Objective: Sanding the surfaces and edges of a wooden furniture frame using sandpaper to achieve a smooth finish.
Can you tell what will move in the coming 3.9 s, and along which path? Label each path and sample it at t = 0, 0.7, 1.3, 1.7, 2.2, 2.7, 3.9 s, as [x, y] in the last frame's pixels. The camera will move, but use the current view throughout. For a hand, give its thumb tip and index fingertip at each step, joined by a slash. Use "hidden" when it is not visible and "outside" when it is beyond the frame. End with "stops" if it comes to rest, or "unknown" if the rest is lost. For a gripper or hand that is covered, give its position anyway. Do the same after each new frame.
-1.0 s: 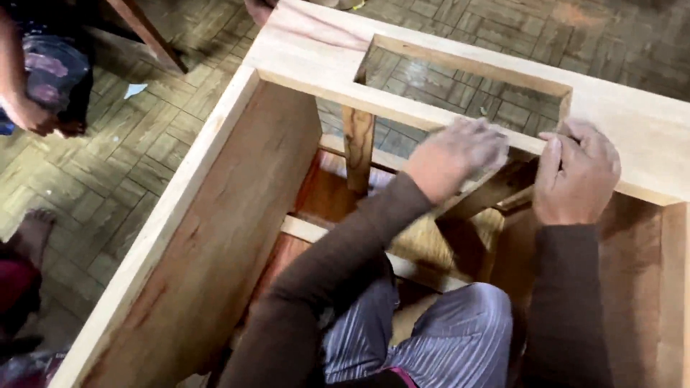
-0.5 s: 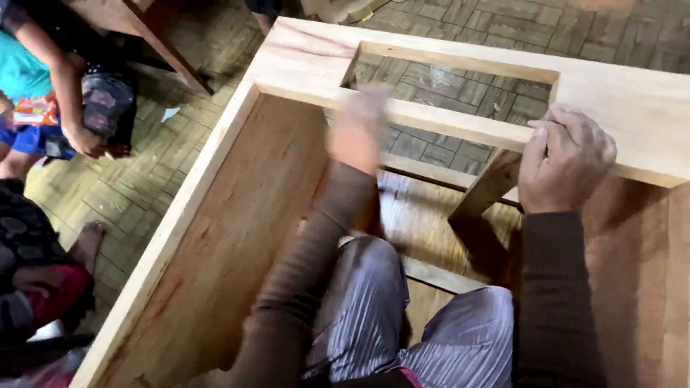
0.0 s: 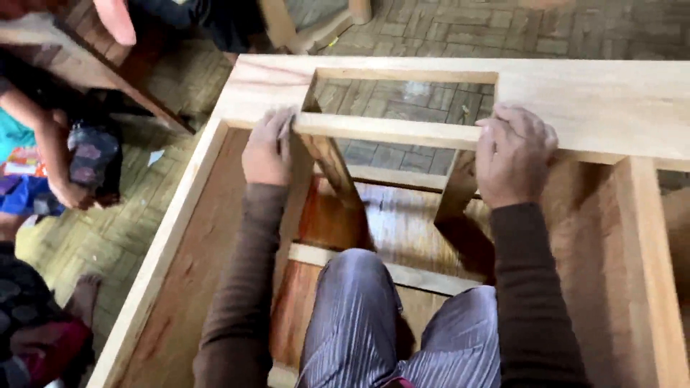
small piece of sandpaper: [289, 120] [285, 119] [476, 141] [335, 119] [338, 136] [520, 156] [246, 113]
left hand: [289, 128]/[292, 112] [289, 127]/[290, 114] [483, 160]/[492, 136] [338, 133]/[352, 107] [338, 160]/[348, 144] [510, 162]/[530, 145] [249, 115]/[251, 106]
right hand: [486, 128]/[482, 127] [551, 126]/[548, 112] [553, 132]/[555, 115] [553, 135]/[552, 116] [553, 137]/[550, 119] [553, 137]/[549, 121] [556, 135]/[547, 124]

